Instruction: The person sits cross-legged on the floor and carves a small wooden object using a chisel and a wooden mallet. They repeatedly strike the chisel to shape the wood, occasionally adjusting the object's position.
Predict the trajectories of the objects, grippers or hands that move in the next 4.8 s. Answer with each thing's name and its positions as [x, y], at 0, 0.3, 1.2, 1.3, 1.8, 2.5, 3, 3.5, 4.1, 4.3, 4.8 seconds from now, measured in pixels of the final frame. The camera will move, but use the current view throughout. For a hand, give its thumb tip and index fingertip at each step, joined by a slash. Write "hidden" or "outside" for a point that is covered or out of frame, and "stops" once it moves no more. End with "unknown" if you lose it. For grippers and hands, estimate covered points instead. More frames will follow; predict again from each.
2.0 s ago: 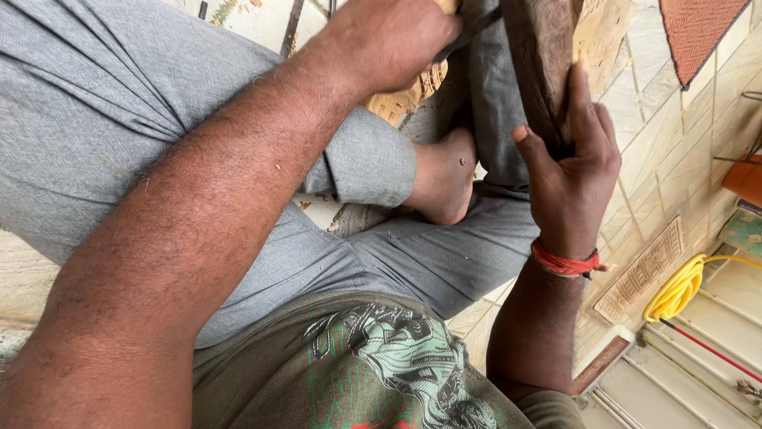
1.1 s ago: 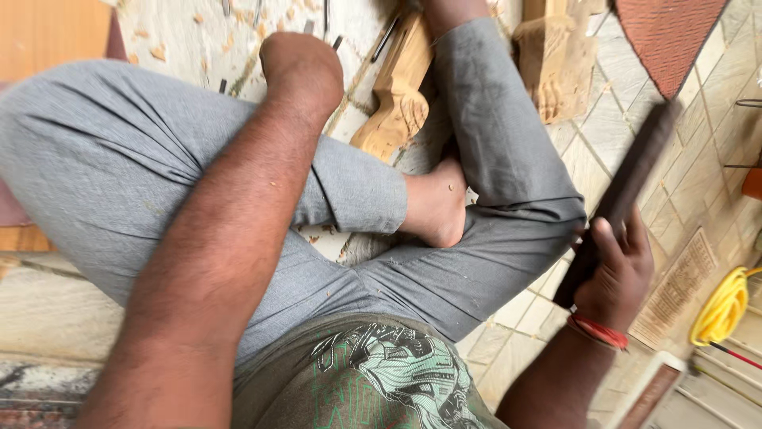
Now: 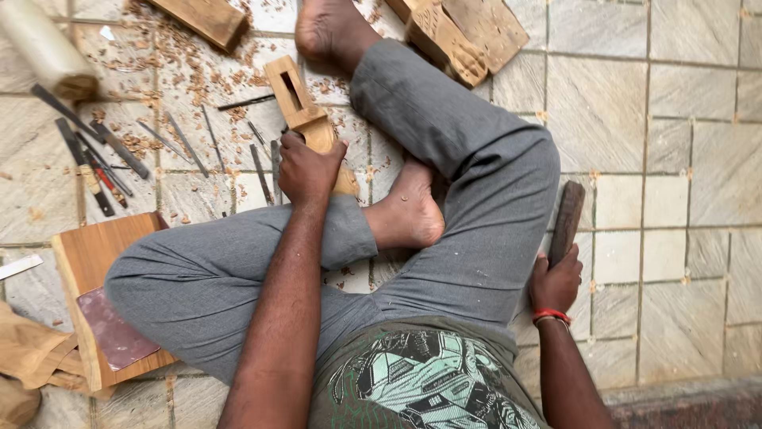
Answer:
dark wooden mallet stick: [563, 236] [557, 232] [554, 230] [553, 230] [553, 228] [553, 228] [553, 229] [551, 225] [549, 224] stops
carved wooden lion-paw leg: [312, 129] [318, 125] [305, 114] [298, 117] [292, 127] [285, 98] [320, 115] [334, 124] [338, 128] [337, 129] [315, 147]
left hand: [347, 143]/[295, 141] [298, 121]/[286, 140] [327, 138]/[312, 141] [330, 140]/[321, 132] [331, 144]/[319, 136] [313, 138]/[283, 116] [330, 156]/[289, 132] [336, 167]/[296, 133] [339, 165]/[301, 147] [346, 172]/[298, 144] [283, 164]/[287, 125]
right hand: [541, 255]/[578, 244] [534, 252]/[572, 243] [533, 249]/[567, 241] [531, 249]/[566, 241] [534, 249]/[566, 240] [532, 249]/[565, 241] [534, 246]/[567, 238] [532, 244]/[566, 236] stops

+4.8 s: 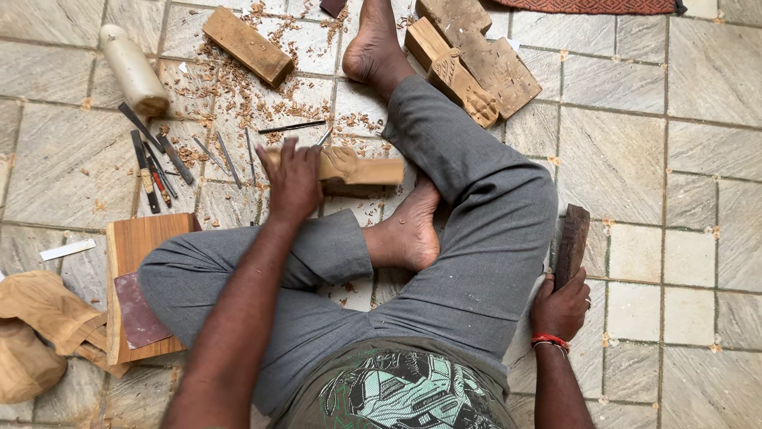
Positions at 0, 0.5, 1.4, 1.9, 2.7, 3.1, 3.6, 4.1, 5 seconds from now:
dark wooden mallet stick: [569, 256] [563, 254] hidden hidden hidden hidden hidden [549, 233] [562, 219]
carved wooden lion-paw leg: [337, 168] [352, 171] [353, 164] stops
flat steel chisel: [282, 180] [282, 180] [285, 183] [274, 160] [276, 151] stops
left hand: [309, 183]/[316, 148] [347, 179]/[368, 169] [297, 193]/[278, 190] [272, 154]/[266, 160] [130, 170]/[127, 164] [134, 181]/[135, 171] [275, 173]/[271, 168] [295, 183]/[297, 181] [207, 198]/[222, 184]
right hand: [548, 279]/[586, 270] [544, 277]/[583, 268] [539, 279]/[582, 268] [546, 283]/[586, 271] [344, 9]/outside [345, 7]/outside [496, 201]/[519, 179] [538, 251]/[575, 235] [550, 242]/[582, 229]

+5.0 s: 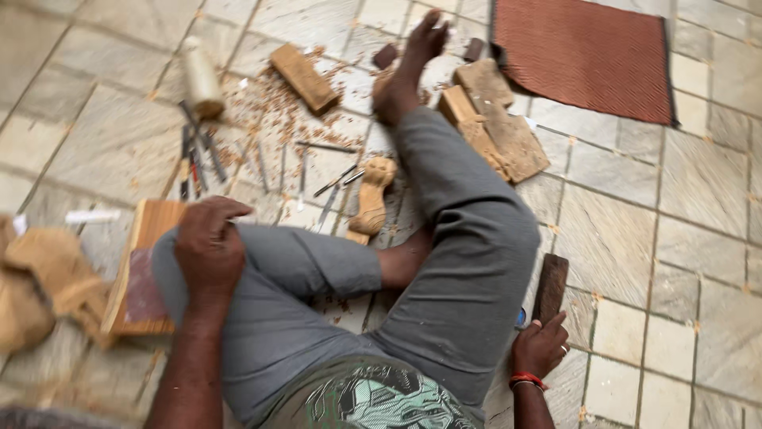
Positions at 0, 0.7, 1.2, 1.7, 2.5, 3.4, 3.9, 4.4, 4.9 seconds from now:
dark wooden mallet stick: [549, 300] [555, 320] [559, 334] [572, 327] [461, 232] [380, 227] [416, 221] [384, 201] [422, 209]
dark slim carving chisel: hidden [266, 268] [279, 233] [295, 188] [353, 219] [353, 208] [352, 201] [364, 207] [349, 197]
left hand: [224, 224]/[242, 214] [269, 297]/[251, 286] [244, 267]/[245, 259] [312, 202]/[303, 196] [357, 230]/[354, 222] [349, 233]/[361, 229] [350, 210]/[351, 206] [352, 212]/[358, 208] [353, 208]/[354, 202]
right hand: [536, 321]/[568, 313] [508, 308]/[531, 301] [534, 344]/[553, 348] [557, 346]/[553, 357] [446, 316]/[473, 273] [397, 287]/[416, 242] [413, 289]/[447, 249] [390, 275]/[419, 229] [410, 271]/[446, 227]

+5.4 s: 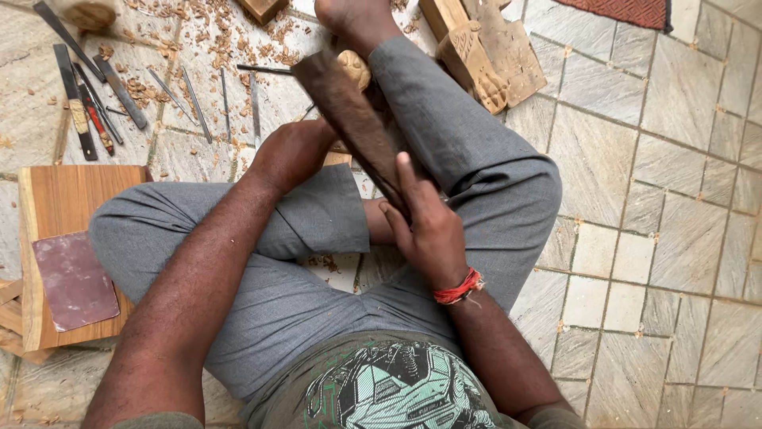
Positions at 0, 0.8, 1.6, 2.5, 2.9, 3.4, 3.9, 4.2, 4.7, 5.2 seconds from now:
dark wooden mallet stick: [361, 137] [399, 131] [457, 125] [372, 73] [391, 64] [368, 77] [433, 81] [413, 103] [380, 74] [386, 88]
dark slim carving chisel: [336, 116] [349, 124] [311, 98] [345, 98] [339, 92] [336, 95] [322, 101] [327, 92] [331, 90] [328, 99]
left hand: [326, 132]/[346, 115] [331, 132]/[340, 124] [324, 112]/[324, 106] [328, 117]/[333, 101] [330, 111]/[330, 95] [330, 114]/[328, 106] [324, 120]/[325, 112] [330, 114]/[328, 102] [331, 117]/[326, 102] [332, 119]/[329, 110]
right hand: [388, 206]/[423, 155] [399, 206]/[442, 160] [424, 203]/[468, 157] [399, 146]/[425, 68] [392, 136]/[417, 52] [412, 158]/[415, 69] [430, 170]/[463, 92] [414, 191]/[447, 129] [395, 152]/[414, 80] [392, 164]/[423, 99]

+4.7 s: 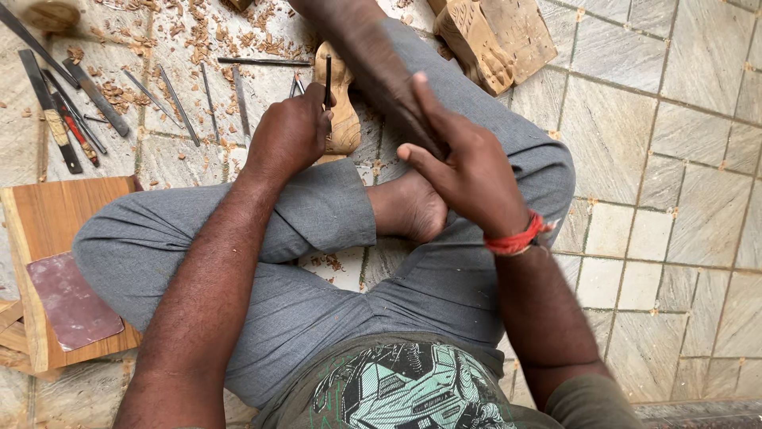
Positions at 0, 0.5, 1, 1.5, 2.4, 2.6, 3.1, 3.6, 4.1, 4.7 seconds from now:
dark wooden mallet stick: [381, 74] [389, 91] [390, 102] [376, 112] [351, 118] [381, 104] [367, 108] [374, 116] [461, 106] [455, 93]
dark slim carving chisel: [327, 88] [325, 98] [328, 117] hidden hidden [314, 100] [327, 113] [326, 116] [290, 83] [283, 119]
left hand: [329, 117]/[322, 101] [330, 119]/[326, 109] [315, 129]/[318, 112] [320, 134]/[319, 128] [324, 130]/[326, 113] [322, 123]/[317, 113] [321, 130]/[317, 113] [321, 126]/[319, 119] [309, 105]/[301, 93] [306, 119]/[299, 116]
right hand: [400, 156]/[417, 79] [398, 171]/[429, 101] [407, 204]/[455, 145] [392, 205]/[439, 152] [383, 195]/[415, 135] [391, 196]/[434, 133] [383, 197]/[424, 140] [392, 193]/[427, 132] [437, 169]/[464, 130] [432, 173]/[461, 132]

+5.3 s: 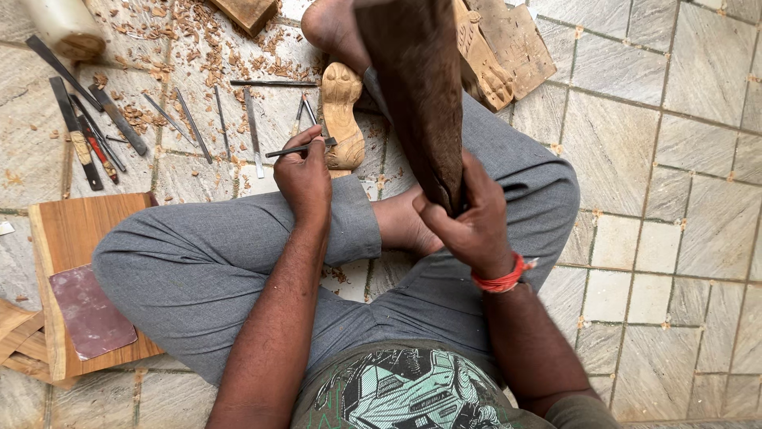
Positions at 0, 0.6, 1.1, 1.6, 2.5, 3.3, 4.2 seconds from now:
dark wooden mallet stick: [425, 105] [301, 147] [315, 136] [286, 142] [305, 123] [315, 139] [312, 139]
left hand: [318, 143]/[317, 131] [326, 140]/[312, 135] [328, 140]/[323, 140] [323, 139]/[318, 139] [328, 138]/[332, 148] [333, 141]/[335, 149] [332, 133]/[330, 132]
right hand: [417, 200]/[439, 146] [326, 165]/[279, 124] [315, 142]/[271, 117] [315, 154]/[263, 119] [320, 132]/[270, 117] [328, 137]/[278, 124] [340, 140]/[295, 121]

